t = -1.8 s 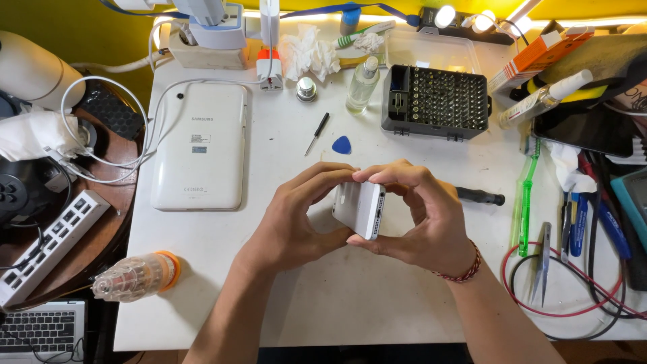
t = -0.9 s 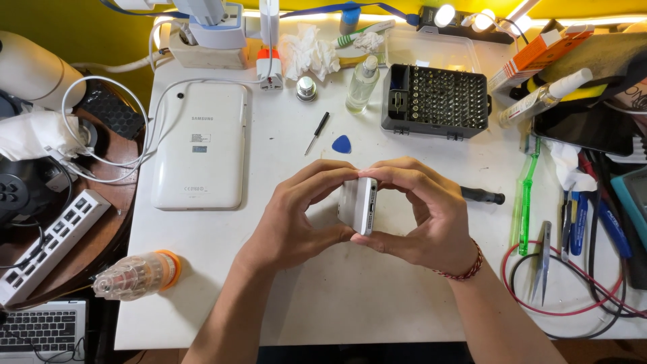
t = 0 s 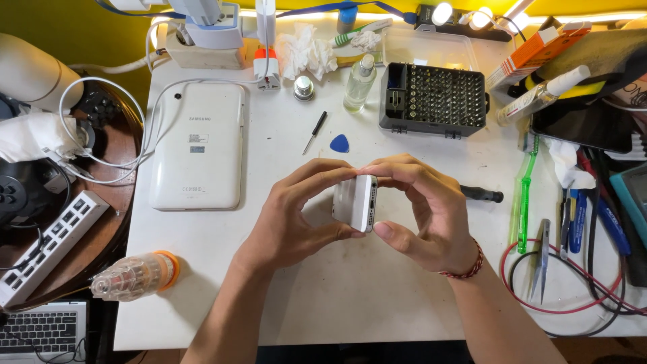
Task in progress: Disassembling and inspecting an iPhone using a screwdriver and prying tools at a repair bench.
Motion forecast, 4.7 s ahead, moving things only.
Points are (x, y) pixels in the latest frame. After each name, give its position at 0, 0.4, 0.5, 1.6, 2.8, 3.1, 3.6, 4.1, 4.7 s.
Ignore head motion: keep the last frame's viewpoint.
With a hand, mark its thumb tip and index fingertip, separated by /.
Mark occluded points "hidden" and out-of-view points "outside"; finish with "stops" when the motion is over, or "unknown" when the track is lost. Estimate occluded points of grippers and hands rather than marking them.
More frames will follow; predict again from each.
white and silver iPhone: (355, 201) (352, 201) (352, 201) (357, 198) (354, 208) (354, 208) (341, 202) (343, 191) (336, 189)
left hand: (363, 234)/(360, 171) (361, 234)/(355, 171) (361, 233)/(355, 171) (371, 243)/(365, 175) (358, 237)/(362, 172) (360, 237)/(363, 174) (357, 232)/(354, 171) (348, 216)/(343, 158) (334, 206)/(343, 164)
right hand: (376, 228)/(369, 172) (374, 227)/(361, 170) (372, 228)/(361, 171) (367, 225)/(369, 166) (379, 219)/(372, 182) (381, 218)/(372, 183) (369, 239)/(365, 171) (380, 221)/(380, 158) (382, 187)/(382, 162)

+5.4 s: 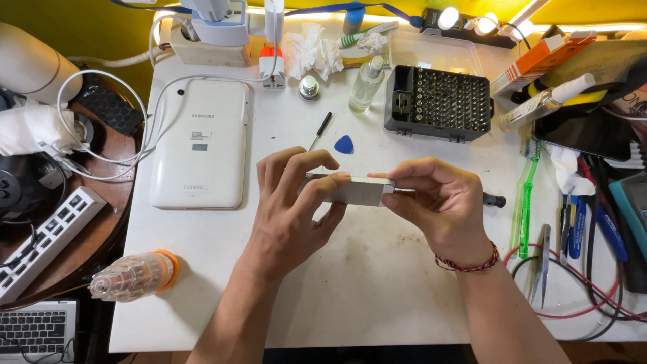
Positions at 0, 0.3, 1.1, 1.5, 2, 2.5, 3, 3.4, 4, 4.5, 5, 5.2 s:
white and silver iPhone: (346, 189) (347, 188) (345, 197) (355, 194) (355, 198) (354, 197) (361, 194) (366, 193) (361, 195) (361, 196) (367, 184) (365, 191)
left hand: (337, 189)/(350, 177) (340, 191)/(355, 174) (345, 213)/(354, 170) (364, 207)/(352, 168) (372, 218)/(354, 179) (366, 215)/(349, 178) (366, 209)/(347, 174) (348, 198)/(340, 184) (351, 201)/(325, 189) (353, 204)/(327, 190) (371, 223)/(352, 166) (370, 221)/(358, 171)
right hand: (385, 200)/(389, 179) (389, 197)/(394, 177) (393, 195)/(390, 170) (405, 182)/(395, 157) (403, 178)/(393, 171) (395, 208)/(389, 169) (415, 200)/(400, 158) (427, 192)/(404, 158) (421, 189)/(389, 173) (423, 192)/(389, 177) (408, 201)/(417, 160) (398, 211)/(407, 165)

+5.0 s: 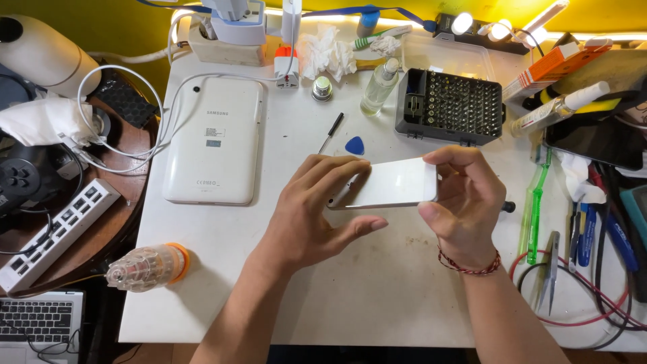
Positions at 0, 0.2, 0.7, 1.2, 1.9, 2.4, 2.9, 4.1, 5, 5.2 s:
white and silver iPhone: (382, 185) (379, 192) (362, 195) (364, 193) (373, 181) (379, 182) (383, 186) (383, 185) (382, 192) (381, 196)
left hand: (386, 223)/(368, 167) (384, 222)/(373, 171) (369, 219)/(356, 171) (369, 212)/(358, 170) (362, 200)/(342, 145) (367, 200)/(323, 148) (368, 199)/(337, 156) (374, 201)/(336, 151) (379, 226)/(338, 146) (382, 233)/(342, 157)
right hand: (422, 203)/(431, 163) (412, 213)/(421, 167) (378, 224)/(388, 173) (377, 223)/(394, 172) (391, 205)/(414, 160) (392, 193)/(416, 159) (395, 181)/(424, 166) (395, 199)/(420, 156) (387, 226)/(434, 171) (389, 236)/(432, 176)

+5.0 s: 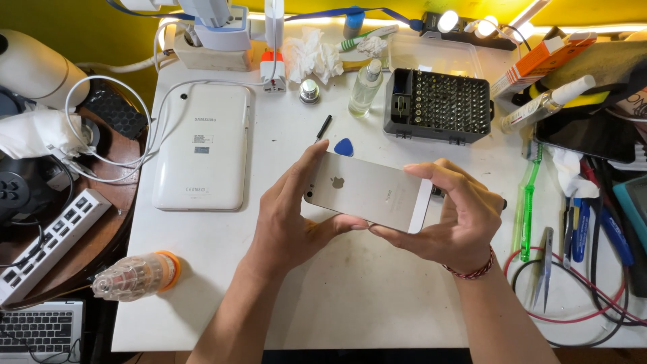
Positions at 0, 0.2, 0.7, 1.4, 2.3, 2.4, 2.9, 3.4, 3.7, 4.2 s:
white and silver iPhone: (367, 192) (366, 196) (365, 196) (369, 202) (363, 202) (364, 201) (353, 184) (340, 209) (337, 213) (338, 219)
left hand: (366, 226)/(321, 147) (368, 233)/(326, 158) (338, 204)/(321, 182) (337, 217)/(321, 194) (331, 202)/(317, 204) (332, 200)/(321, 205) (330, 182)/(332, 174) (353, 202)/(350, 195) (353, 204)/(355, 203) (349, 217)/(350, 208)
right hand: (374, 225)/(418, 169) (376, 236)/(417, 174) (403, 209)/(409, 206) (403, 207)/(406, 205) (403, 198)/(411, 198) (400, 199)/(411, 199) (379, 187)/(385, 173) (374, 204)/(361, 197) (369, 214)/(360, 202) (369, 227)/(375, 213)

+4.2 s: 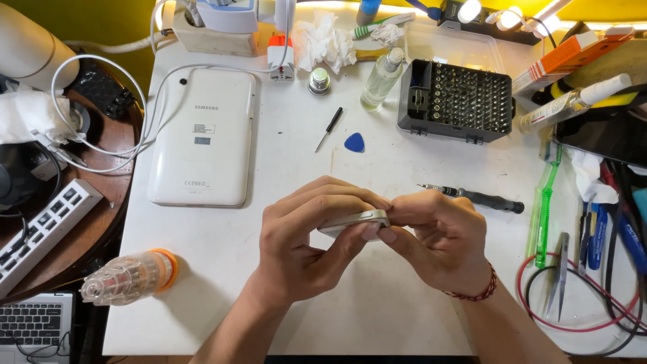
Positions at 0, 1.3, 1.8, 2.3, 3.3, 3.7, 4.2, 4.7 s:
white and silver iPhone: (355, 223) (387, 255) (388, 257) (356, 206) (337, 203) (348, 203) (351, 184) (351, 172)
left hand: (374, 225)/(373, 215) (364, 273)/(401, 210) (365, 277)/(401, 216) (340, 172)/(356, 190) (325, 163)/(328, 152) (336, 167)/(331, 162) (342, 168)/(327, 134) (349, 180)/(323, 115)
right hand: (385, 231)/(392, 217) (419, 243)/(415, 225) (417, 246)/(415, 229) (376, 208)/(384, 204) (358, 215)/(361, 160) (366, 212)/(362, 159) (374, 213)/(358, 191) (362, 232)/(360, 180)

